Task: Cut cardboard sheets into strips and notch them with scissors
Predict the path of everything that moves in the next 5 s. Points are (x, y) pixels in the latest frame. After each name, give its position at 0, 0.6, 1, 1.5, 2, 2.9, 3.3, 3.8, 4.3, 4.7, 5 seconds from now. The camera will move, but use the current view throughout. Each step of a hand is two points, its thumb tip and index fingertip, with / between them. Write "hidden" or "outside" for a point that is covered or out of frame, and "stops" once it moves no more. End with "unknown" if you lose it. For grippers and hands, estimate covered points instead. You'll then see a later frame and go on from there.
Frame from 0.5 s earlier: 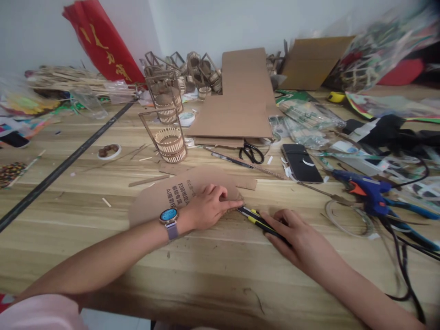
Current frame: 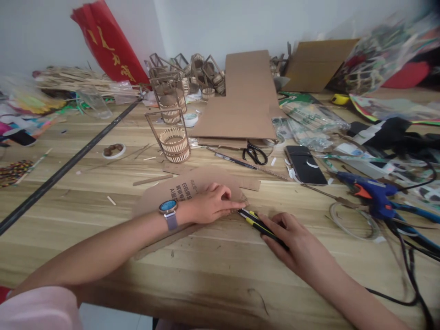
yellow and black utility knife: (265, 230) (264, 232) (260, 232) (253, 238) (252, 236) (239, 245) (233, 245) (231, 248) (221, 260) (233, 269) (246, 268)
rounded cardboard piece with printed text: (187, 194) (189, 211) (187, 211) (187, 211) (185, 212) (183, 214) (182, 214) (183, 214) (185, 214) (183, 205) (183, 201)
narrow cardboard strip: (180, 235) (180, 235) (180, 235) (180, 235) (180, 235) (180, 235) (180, 235) (180, 235) (180, 235) (180, 235) (192, 228)
left hand: (230, 211)/(243, 206) (222, 220)/(242, 208) (223, 219)/(242, 208) (223, 219)/(240, 210) (205, 231)/(232, 214) (203, 232)/(230, 211) (208, 228)/(230, 211) (212, 218)/(230, 213) (213, 218)/(230, 213) (213, 218)/(211, 212) (194, 227)/(189, 231)
right hand: (265, 233)/(255, 216) (265, 235)/(255, 216) (262, 237)/(252, 219) (254, 242)/(248, 222) (251, 241)/(246, 221) (238, 251)/(234, 230) (233, 252)/(230, 231) (230, 256)/(226, 233) (223, 263)/(216, 242) (240, 280)/(220, 255) (238, 253)/(227, 230)

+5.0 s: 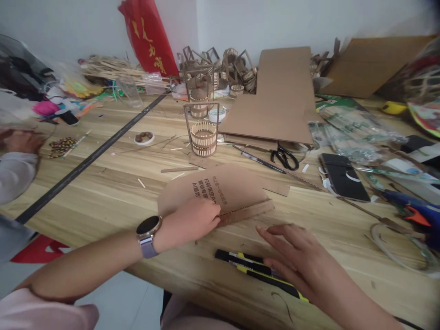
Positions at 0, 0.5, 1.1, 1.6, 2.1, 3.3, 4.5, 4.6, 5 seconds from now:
yellow and black utility knife: (261, 271) (261, 271) (261, 271) (261, 271) (261, 271) hidden (285, 219) (285, 220) (289, 224)
rounded cardboard piece with printed text: (213, 194) (215, 197) (215, 197) (218, 193) (340, 108) (274, 203) (259, 221) (259, 221) (250, 220)
narrow cardboard strip: (223, 222) (255, 219) (295, 155) (295, 160) stops
left hand: (218, 221)/(213, 224) (234, 219)/(242, 222) (205, 227)/(207, 217) (195, 218)/(202, 216) (262, 266)/(257, 257) (205, 202)/(201, 200) (203, 171)/(208, 169) (208, 169)/(217, 164) (209, 157)/(212, 160)
right hand: (267, 255)/(254, 230) (277, 206)/(267, 214) (298, 200)/(282, 192) (254, 207)/(248, 209) (319, 195)/(309, 192) (314, 182)/(312, 177) (288, 223)/(270, 209) (288, 223)/(270, 209) (282, 265)/(266, 226)

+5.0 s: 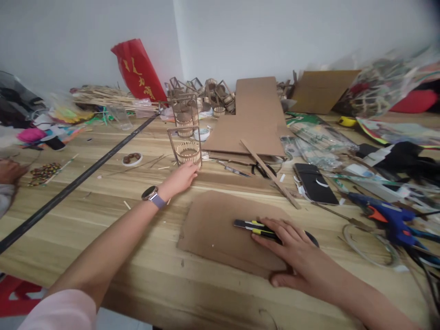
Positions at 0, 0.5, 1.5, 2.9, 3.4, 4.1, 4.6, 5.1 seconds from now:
yellow and black utility knife: (272, 234) (272, 212) stops
rounded cardboard piece with printed text: (237, 234) (242, 219) stops
wide cardboard template strip: (232, 182) (277, 225) (248, 229) (244, 235) stops
left hand: (195, 174)/(198, 176) (211, 205)/(218, 206) (196, 243)/(206, 230) (184, 238)/(195, 239) stops
right hand: (269, 278)/(251, 238) (279, 280)/(253, 239) (298, 248)/(288, 224) (299, 250)/(290, 234) (299, 247)/(289, 234) (300, 246)/(287, 232) (307, 242)/(285, 232) (305, 244)/(288, 233)

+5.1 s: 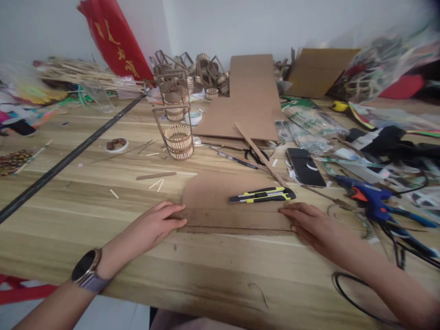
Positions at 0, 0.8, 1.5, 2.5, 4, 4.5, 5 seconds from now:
black pen: (239, 160) (239, 160) (239, 160) (239, 160) (237, 160) (238, 149) (229, 190)
left hand: (175, 222)/(188, 223) (170, 221)/(187, 220) (170, 222)/(187, 221) (177, 216)/(184, 229) (211, 214)/(239, 221) (204, 217)/(236, 221) (199, 216)/(236, 220)
right hand: (294, 223)/(278, 214) (293, 222)/(278, 214) (291, 220)/(277, 213) (293, 222)/(276, 213) (247, 169)/(247, 167) (230, 149)/(235, 150) unknown

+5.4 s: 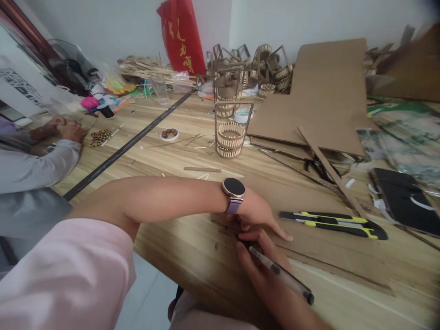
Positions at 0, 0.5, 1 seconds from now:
black pen: (272, 266) (264, 263) (260, 259)

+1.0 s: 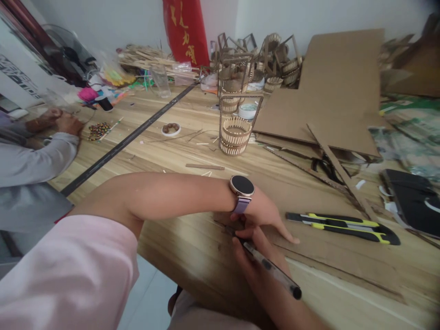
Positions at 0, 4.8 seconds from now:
black pen: (267, 264) outside
right hand: (240, 239)/(238, 241) (435, 306)/(430, 316)

